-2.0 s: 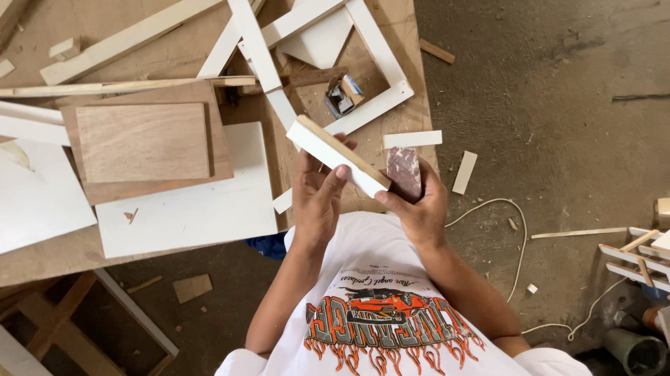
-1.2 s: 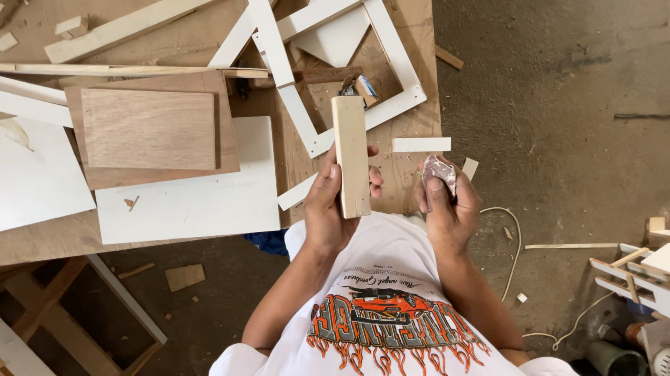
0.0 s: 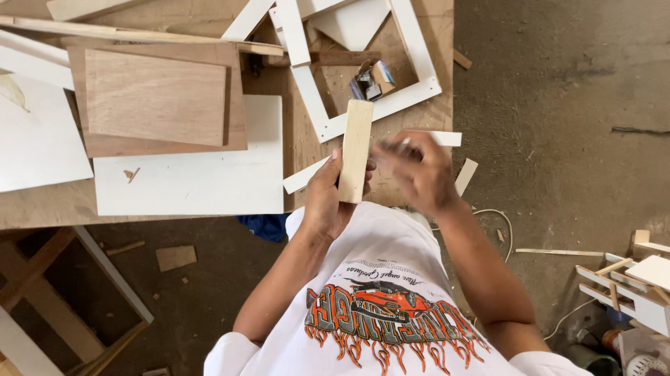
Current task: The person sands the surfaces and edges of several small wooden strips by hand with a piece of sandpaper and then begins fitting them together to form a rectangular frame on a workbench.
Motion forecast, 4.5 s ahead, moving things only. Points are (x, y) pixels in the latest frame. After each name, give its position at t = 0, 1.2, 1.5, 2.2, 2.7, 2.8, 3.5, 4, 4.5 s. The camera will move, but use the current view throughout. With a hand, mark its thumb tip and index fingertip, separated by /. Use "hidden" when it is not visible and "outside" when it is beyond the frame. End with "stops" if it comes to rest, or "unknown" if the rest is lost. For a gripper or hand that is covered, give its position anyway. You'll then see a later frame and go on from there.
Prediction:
short wooden strip with one white face: (355, 151) (413, 151) (436, 157) (491, 140) (509, 138) (508, 128) (509, 145) (494, 150) (504, 150)
folded maroon sandpaper: (398, 150) (442, 150) (490, 153) (524, 152) (551, 149) (540, 150) (531, 136) (521, 150) (534, 131)
left hand: (333, 150)/(363, 154) (403, 183)/(396, 133) (430, 178)/(429, 132) (470, 157)/(496, 122) (497, 158)/(512, 120) (503, 145)/(509, 110) (507, 157)/(499, 125) (496, 164)/(483, 135) (503, 165)/(499, 130)
right hand: (383, 164)/(376, 151) (424, 161)/(426, 144) (461, 167)/(473, 146) (503, 147)/(524, 137) (530, 142)/(548, 136) (521, 147)/(535, 140) (538, 145)/(534, 125) (528, 158)/(520, 143) (536, 140)/(538, 122)

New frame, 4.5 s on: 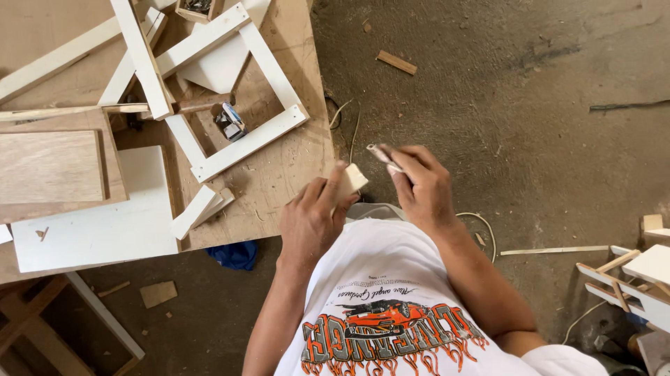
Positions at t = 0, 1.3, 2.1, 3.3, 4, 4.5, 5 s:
short wooden strip with one white face: (351, 182) (287, 202) (263, 203) (262, 206) (266, 214) (272, 208) (273, 209)
folded maroon sandpaper: (384, 158) (297, 193) (267, 204) (317, 203) (273, 215) (282, 206) (292, 213)
left hand: (354, 197)/(339, 162) (288, 211)/(287, 182) (262, 210)/(252, 174) (267, 230)/(258, 188) (255, 229)/(272, 185) (267, 219)/(272, 178) (275, 219)/(269, 181)
right hand: (390, 167)/(384, 149) (297, 215)/(301, 188) (265, 220)/(271, 192) (322, 217)/(320, 195) (269, 237)/(280, 205) (277, 223)/(282, 195) (303, 216)/(290, 215)

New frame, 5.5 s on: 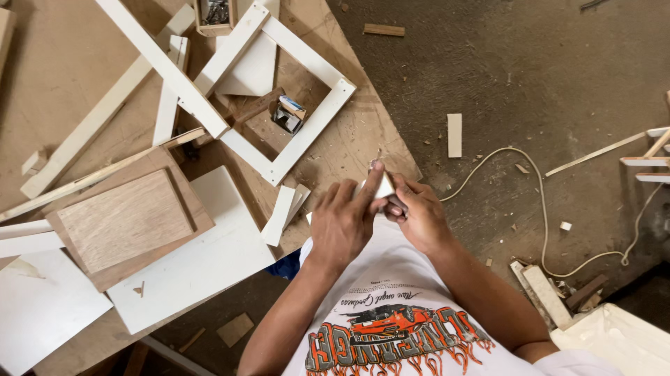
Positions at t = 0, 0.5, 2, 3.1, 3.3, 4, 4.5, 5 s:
short wooden strip with one white face: (382, 189) (395, 187) (463, 118) (484, 80) (444, 82) (445, 104) (430, 127) (406, 165)
folded maroon sandpaper: (392, 190) (395, 172) (475, 137) (499, 92) (496, 70) (457, 76) (452, 127) (428, 158)
left hand: (386, 201)/(378, 164) (404, 199)/(399, 159) (466, 134)/(462, 95) (487, 95)/(476, 61) (448, 85)/(439, 71) (446, 112)/(434, 89) (430, 139)/(421, 107) (410, 175)/(401, 143)
right hand: (400, 177)/(388, 192) (418, 171)/(400, 178) (492, 130)/(466, 135) (523, 81)/(489, 78) (521, 71)/(487, 68) (466, 95)/(464, 74) (463, 131)/(445, 120) (447, 161)/(420, 162)

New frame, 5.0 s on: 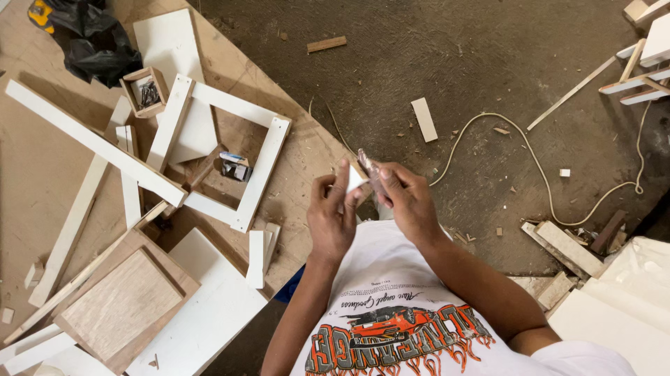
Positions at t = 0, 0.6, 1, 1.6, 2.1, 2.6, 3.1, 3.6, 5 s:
short wooden strip with one white face: (355, 182) (333, 215) (335, 221) (317, 216) (325, 211) (327, 215) (335, 219) (328, 208) (394, 111)
folded maroon sandpaper: (371, 172) (336, 206) (333, 208) (317, 204) (327, 199) (325, 198) (331, 201) (332, 198) (407, 113)
left hand: (360, 191)/(345, 162) (336, 226)/(326, 197) (342, 228)/(328, 203) (323, 223)/(305, 200) (331, 220)/(314, 196) (333, 223)/(315, 199) (341, 228)/(325, 201) (332, 215)/(322, 191) (395, 124)/(376, 99)
right hand: (386, 171)/(366, 177) (356, 215)/(342, 202) (354, 213)/(336, 201) (335, 212)/(322, 198) (338, 201)/(329, 188) (340, 204)/(330, 190) (346, 206)/(335, 192) (346, 210)/(339, 199) (414, 110)/(395, 117)

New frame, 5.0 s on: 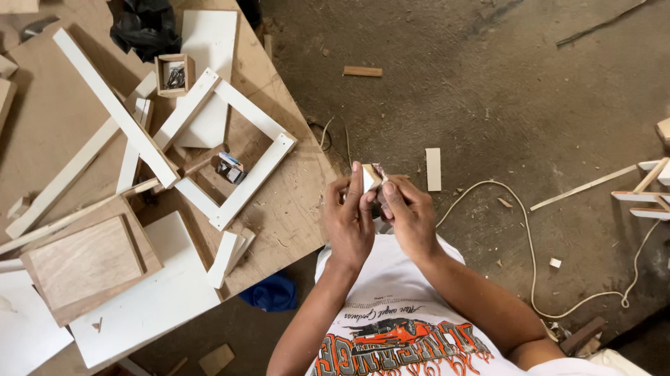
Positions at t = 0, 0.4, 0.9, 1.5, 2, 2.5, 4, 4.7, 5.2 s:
short wooden strip with one white face: (370, 180) (374, 178) (370, 173) (356, 186) (313, 216) (263, 260) (302, 248) (344, 229) (364, 226)
folded maroon sandpaper: (383, 184) (387, 174) (389, 179) (370, 175) (331, 203) (277, 227) (302, 232) (351, 184) (384, 174)
left hand: (368, 191)/(356, 163) (380, 189)/(367, 159) (377, 187)/(363, 155) (366, 196)/(351, 167) (326, 228)/(308, 201) (284, 267)/(262, 245) (289, 247)/(306, 218) (324, 212)/(357, 219) (350, 212)/(364, 191)
right hand: (389, 184)/(373, 182) (399, 172)/(383, 173) (400, 173)/(387, 178) (381, 168)/(366, 175) (337, 192)/(328, 204) (290, 221)/(284, 232) (305, 246)/(300, 225) (362, 198)/(355, 177) (401, 193)/(379, 159)

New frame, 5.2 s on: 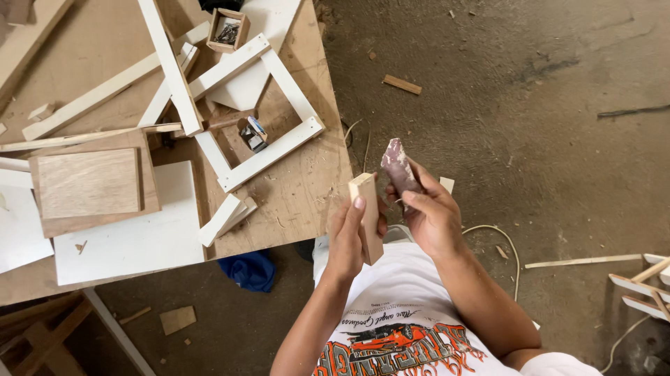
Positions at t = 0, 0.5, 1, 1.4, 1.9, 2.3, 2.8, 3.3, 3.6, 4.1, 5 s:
short wooden strip with one white face: (367, 216) (319, 199) (326, 211) (294, 203) (276, 205) (270, 207) (284, 197) (317, 187) (330, 184) (346, 177) (349, 172)
folded maroon sandpaper: (400, 172) (362, 198) (353, 204) (335, 195) (303, 211) (301, 211) (306, 203) (345, 182) (361, 179) (379, 170) (375, 161)
left hand: (359, 198)/(376, 184) (346, 192)/(332, 172) (338, 196)/(349, 202) (284, 207)/(301, 187) (274, 214)/(279, 180) (267, 216)/(273, 182) (280, 205)/(288, 174) (315, 196)/(315, 166) (329, 190)/(326, 160) (348, 182)/(340, 154) (348, 177)/(335, 152)
right hand: (411, 193)/(399, 157) (380, 205)/(369, 191) (361, 211)/(346, 183) (329, 201)/(334, 185) (297, 204)/(300, 199) (293, 207)/(298, 201) (301, 201)/(305, 192) (331, 184)/(335, 175) (351, 180)/(351, 175) (368, 170)/(367, 164) (363, 164)/(363, 162)

